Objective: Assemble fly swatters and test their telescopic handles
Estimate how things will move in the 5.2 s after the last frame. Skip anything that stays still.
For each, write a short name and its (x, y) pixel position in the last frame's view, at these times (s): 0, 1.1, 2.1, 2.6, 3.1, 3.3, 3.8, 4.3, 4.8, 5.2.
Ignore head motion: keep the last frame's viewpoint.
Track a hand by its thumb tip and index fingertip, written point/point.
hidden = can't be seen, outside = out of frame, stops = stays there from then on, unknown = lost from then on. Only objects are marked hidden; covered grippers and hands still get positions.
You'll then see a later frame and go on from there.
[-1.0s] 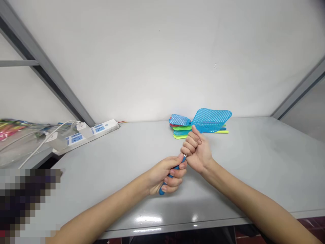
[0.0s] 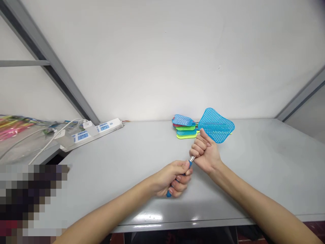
blue telescopic fly swatter: (199, 139) (198, 149) (204, 142) (201, 144) (199, 142) (201, 140) (220, 134) (216, 135) (213, 137) (213, 137)
left hand: (190, 163)/(185, 174) (188, 162)/(182, 176) (187, 162)/(181, 166) (191, 161)/(187, 174) (187, 158)/(189, 171) (184, 158)/(189, 170) (179, 153)/(184, 165) (179, 152)/(179, 166) stops
right hand: (200, 131)/(207, 147) (196, 139)/(203, 152) (206, 132)/(209, 148) (203, 136)/(209, 150) (200, 130)/(207, 145) (201, 128)/(206, 141) (226, 118)/(225, 132) (220, 120)/(222, 132) (216, 123)/(219, 133) (215, 124)/(218, 133)

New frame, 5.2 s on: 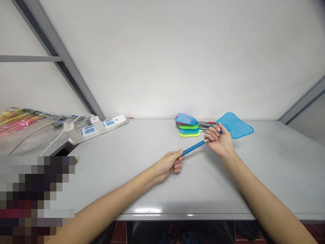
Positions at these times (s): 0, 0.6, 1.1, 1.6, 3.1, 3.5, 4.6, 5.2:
blue telescopic fly swatter: (216, 135) (214, 135) (213, 135) (211, 136) (200, 151) (197, 151) (192, 152) (193, 149)
left hand: (184, 148)/(180, 161) (180, 146)/(177, 155) (179, 147)/(177, 155) (177, 147)/(175, 157) (191, 165)/(184, 179) (189, 164)/(186, 177) (187, 159)/(190, 172) (186, 158)/(195, 173)

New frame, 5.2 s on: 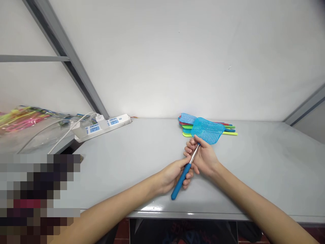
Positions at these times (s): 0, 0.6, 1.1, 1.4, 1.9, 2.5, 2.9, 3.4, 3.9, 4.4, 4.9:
blue telescopic fly swatter: (197, 148) (198, 150) (185, 139) (182, 138) (178, 135) (160, 131) (161, 131) (157, 137) (169, 141) (178, 152) (179, 151)
left hand: (190, 158)/(199, 172) (197, 162)/(204, 176) (190, 151)/(195, 157) (189, 149)/(193, 154) (185, 146)/(187, 143) (172, 137)/(170, 137) (161, 130)/(171, 133) (154, 128)/(170, 128) (167, 136)/(174, 126) (177, 150)/(182, 139) (177, 150)/(183, 141)
right hand: (196, 136)/(196, 144) (196, 135)/(192, 144) (194, 137)/(184, 142) (193, 139)/(185, 142) (190, 141)/(183, 144) (188, 143)/(183, 148) (187, 148)/(182, 144) (189, 141)/(189, 139) (196, 136)/(191, 137) (182, 149)/(182, 158) (185, 147)/(181, 158)

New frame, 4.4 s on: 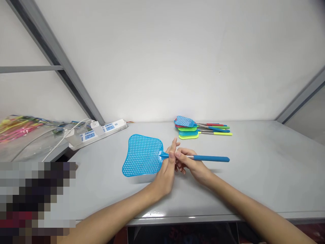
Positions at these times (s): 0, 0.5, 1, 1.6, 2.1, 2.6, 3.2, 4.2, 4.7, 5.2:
blue telescopic fly swatter: (173, 156) (174, 154) (174, 155) (175, 155) (177, 154) (179, 150) (180, 149) (179, 148) (180, 152) (177, 154)
left hand: (172, 153)/(178, 142) (172, 153)/(179, 144) (176, 152)/(181, 165) (177, 153)/(179, 165) (177, 150)/(178, 162) (176, 145)/(175, 158) (177, 145)/(174, 155) (174, 143)/(168, 154) (173, 146)/(174, 160) (177, 148)/(178, 165)
right hand: (177, 153)/(178, 162) (180, 150)/(177, 161) (179, 151)/(180, 164) (179, 154)/(183, 166) (179, 151)/(182, 163) (178, 147)/(179, 157) (179, 147)/(182, 157) (183, 147)/(184, 157) (182, 149)/(177, 158) (181, 148)/(178, 163)

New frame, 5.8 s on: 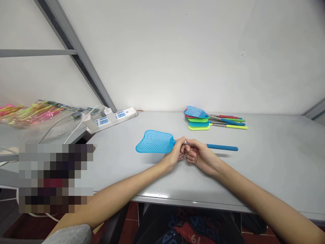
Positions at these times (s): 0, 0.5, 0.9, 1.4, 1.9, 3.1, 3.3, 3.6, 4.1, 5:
blue telescopic fly swatter: (185, 144) (186, 143) (186, 143) (185, 143) (186, 142) (187, 135) (186, 134) (186, 133) (183, 131) (180, 130)
left hand: (185, 138)/(184, 152) (185, 138)/(182, 152) (186, 139)/(187, 150) (186, 139)/(183, 149) (186, 138)/(182, 148) (180, 131)/(174, 138) (178, 130)/(172, 138) (175, 129)/(169, 136) (169, 124)/(164, 128) (165, 121)/(162, 132)
right hand: (189, 140)/(190, 151) (189, 141)/(192, 150) (188, 141)/(193, 149) (189, 141)/(194, 149) (192, 140)/(198, 149) (196, 133)/(203, 140) (197, 134)/(203, 141) (197, 133)/(204, 140) (197, 132)/(204, 138) (201, 130)/(204, 142)

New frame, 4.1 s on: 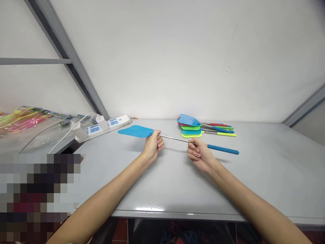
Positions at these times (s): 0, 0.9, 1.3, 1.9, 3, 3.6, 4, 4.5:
blue telescopic fly swatter: (177, 139) (174, 138) (174, 141) (174, 143) (162, 148) (156, 152) (157, 152) (165, 148)
left hand: (163, 132)/(158, 137) (159, 129)/(155, 140) (151, 131)/(156, 141) (152, 133)/(161, 146) (168, 142)/(173, 157) (178, 146)/(176, 165) (179, 148)/(175, 159) (179, 147)/(172, 151)
right hand: (190, 140)/(197, 146) (193, 138)/(196, 150) (193, 137)/(188, 148) (195, 137)/(192, 153) (188, 143)/(183, 160) (185, 145)/(185, 165) (181, 149)/(188, 158) (183, 147)/(192, 154)

